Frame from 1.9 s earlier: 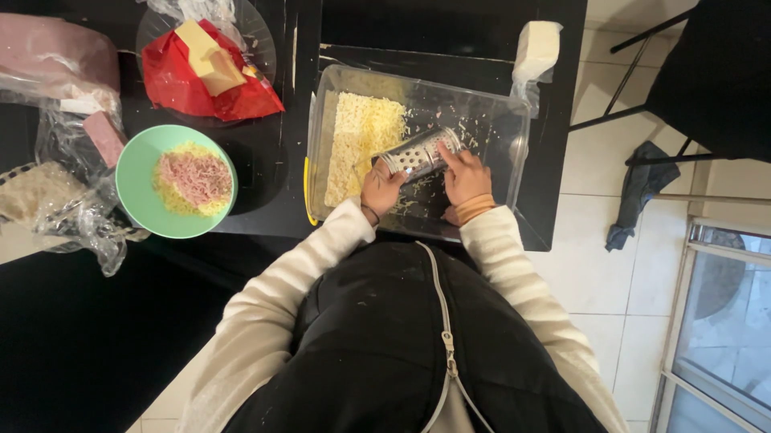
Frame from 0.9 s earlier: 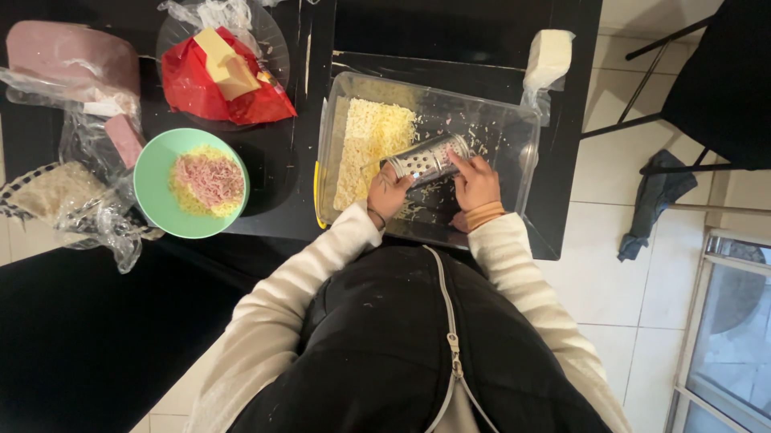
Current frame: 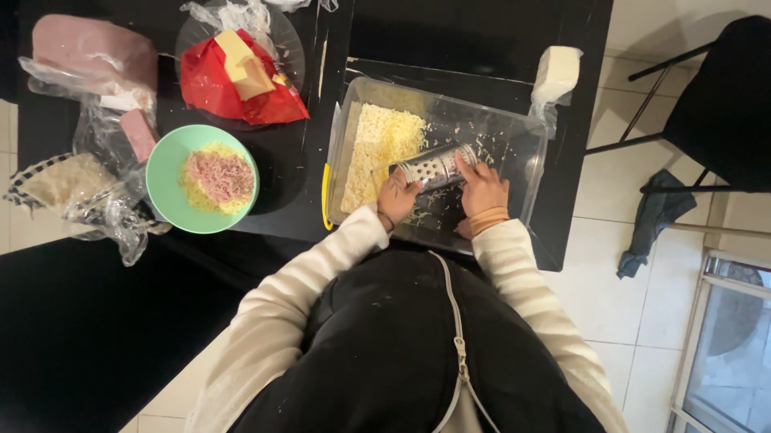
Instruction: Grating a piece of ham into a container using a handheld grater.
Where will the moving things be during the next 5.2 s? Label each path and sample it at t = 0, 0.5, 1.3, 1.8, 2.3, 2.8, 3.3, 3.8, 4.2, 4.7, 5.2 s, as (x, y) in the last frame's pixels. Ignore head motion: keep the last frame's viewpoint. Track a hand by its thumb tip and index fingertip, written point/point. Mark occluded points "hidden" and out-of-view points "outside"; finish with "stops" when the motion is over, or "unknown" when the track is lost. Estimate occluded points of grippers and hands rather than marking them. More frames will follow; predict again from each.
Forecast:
right hand: (469, 184)/(456, 156) (475, 183)/(462, 156) (466, 173)/(457, 148) (469, 177)/(455, 154) (464, 176)/(455, 154) (473, 175)/(467, 145) (470, 182)/(466, 152) (456, 188)/(439, 167) (454, 189)/(441, 160) (470, 183)/(474, 150) (464, 187)/(451, 157)

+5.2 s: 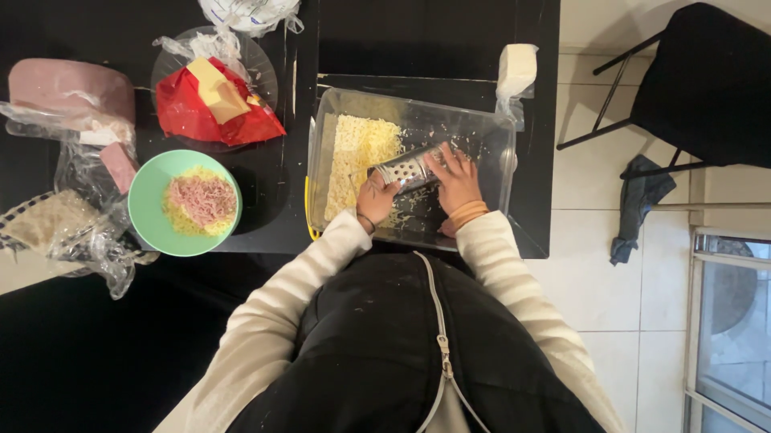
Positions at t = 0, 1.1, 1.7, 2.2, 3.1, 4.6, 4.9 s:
metal handheld grater: (410, 171) (407, 154) (408, 153) (401, 167) (406, 170) (404, 176) (405, 180)
small piece of ham: (447, 227) (447, 227) (446, 225) (445, 210) (416, 159) (417, 166) (422, 164)
left hand: (397, 182)/(392, 173) (410, 182)/(416, 165) (393, 170)/(387, 166) (387, 184)/(386, 179) (399, 186)/(402, 168) (405, 194)/(409, 173) (405, 195)/(404, 175)
right hand: (444, 183)/(427, 156) (467, 171)/(466, 156) (439, 225)/(456, 191) (443, 213)/(453, 201) (427, 175)/(416, 158) (430, 178)/(420, 160) (431, 174)/(423, 158)

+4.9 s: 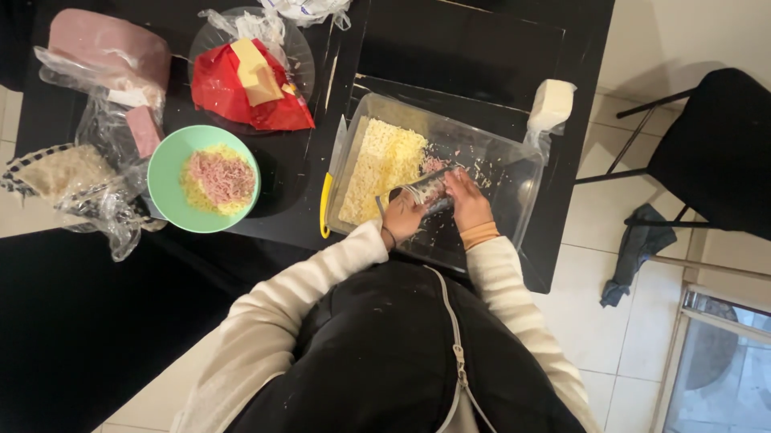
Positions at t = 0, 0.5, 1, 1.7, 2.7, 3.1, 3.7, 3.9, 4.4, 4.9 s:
small piece of ham: (453, 179) (476, 172) (461, 179) (461, 176) (477, 185) (491, 177) (473, 181) (458, 181) (442, 179) (461, 176)
left hand: (424, 206)/(426, 186) (424, 199)/(425, 182) (422, 199)/(426, 183) (425, 198)/(430, 181) (424, 200)/(423, 187) (421, 195)/(421, 183) (422, 195)/(425, 179) (422, 194)/(429, 179) (431, 192)/(430, 179) (427, 202)/(427, 189)
right hand: (454, 190)/(449, 173) (473, 171)/(476, 162) (456, 187)/(455, 172) (456, 183)/(454, 170) (476, 178)/(476, 170) (499, 182)/(505, 171) (475, 187)/(484, 176) (456, 187)/(468, 174) (456, 191)/(443, 176) (470, 190)/(454, 172)

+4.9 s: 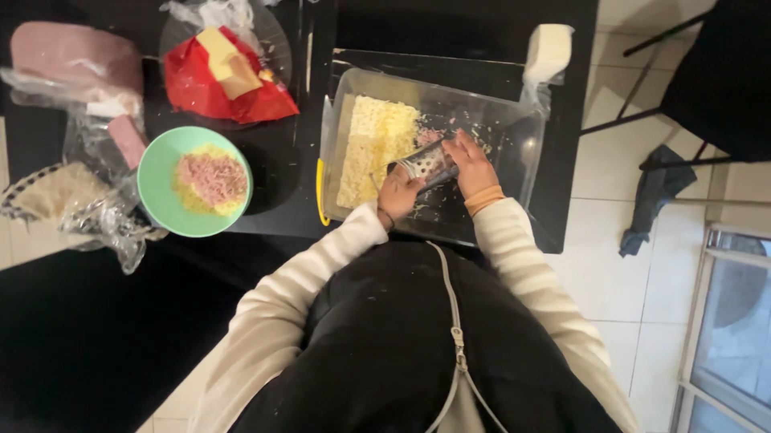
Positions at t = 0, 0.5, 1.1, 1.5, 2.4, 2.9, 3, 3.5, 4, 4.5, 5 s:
small piece of ham: (451, 148) (469, 155) (441, 157) (449, 152) (474, 143) (475, 145) (477, 147) (478, 153) (463, 154) (440, 158) (451, 151)
right hand: (464, 161)/(446, 143) (471, 161)/(470, 141) (450, 172)/(437, 151) (456, 165)/(442, 148) (474, 152)/(479, 138) (466, 152)/(475, 139) (469, 152)/(479, 138) (483, 156)/(488, 142) (467, 159)/(468, 141) (442, 170)/(435, 154) (454, 161)/(447, 147)

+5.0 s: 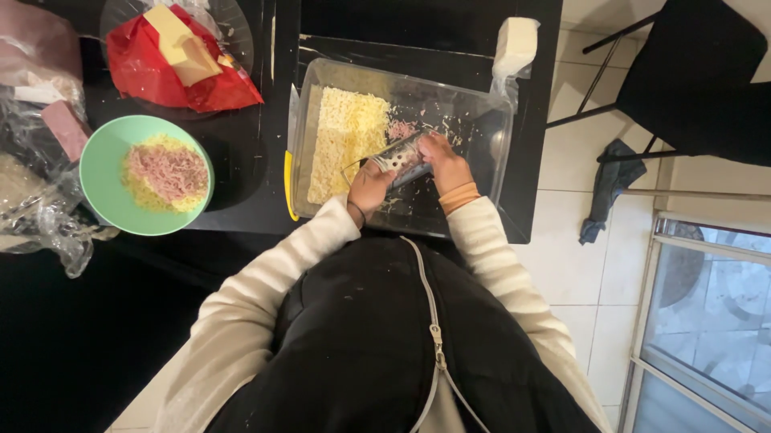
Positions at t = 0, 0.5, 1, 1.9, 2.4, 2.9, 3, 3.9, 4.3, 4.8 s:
small piece of ham: (428, 144) (456, 147) (442, 154) (436, 152) (437, 152) (445, 154) (444, 153) (456, 150) (421, 154) (428, 154)
right hand: (430, 155)/(424, 140) (465, 145)/(470, 133) (459, 148)/(458, 144) (421, 156)/(434, 147) (425, 154)/(435, 143) (441, 162)/(443, 149) (437, 163)/(453, 135) (456, 156)/(459, 135) (427, 171)/(417, 157) (439, 170)/(423, 150)

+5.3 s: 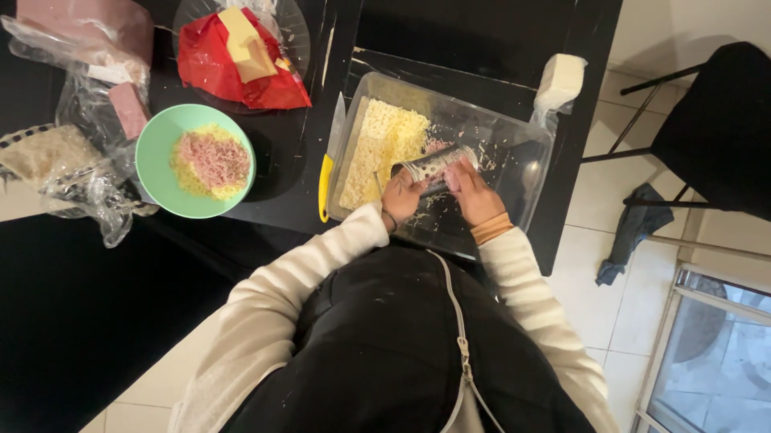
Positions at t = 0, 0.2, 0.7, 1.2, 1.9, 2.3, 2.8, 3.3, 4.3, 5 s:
small piece of ham: (453, 177) (454, 172) (452, 170) (469, 163) (492, 159) (451, 164) (451, 165) (465, 162) (483, 170) (482, 163)
left hand: (425, 180)/(425, 167) (426, 182)/(429, 167) (426, 182)/(428, 168) (427, 186)/(417, 185) (426, 178)/(424, 167) (429, 178)/(430, 162) (428, 181)/(430, 164) (429, 182)/(427, 169) (428, 177)/(425, 162) (420, 175)/(417, 164)
right hand: (456, 190)/(457, 165) (452, 184)/(455, 160) (448, 180)/(448, 161) (467, 170)/(463, 154) (501, 160)/(503, 144) (452, 174)/(452, 154) (455, 177)/(448, 158) (468, 172)/(461, 154) (499, 167)/(492, 153) (499, 158)/(491, 146)

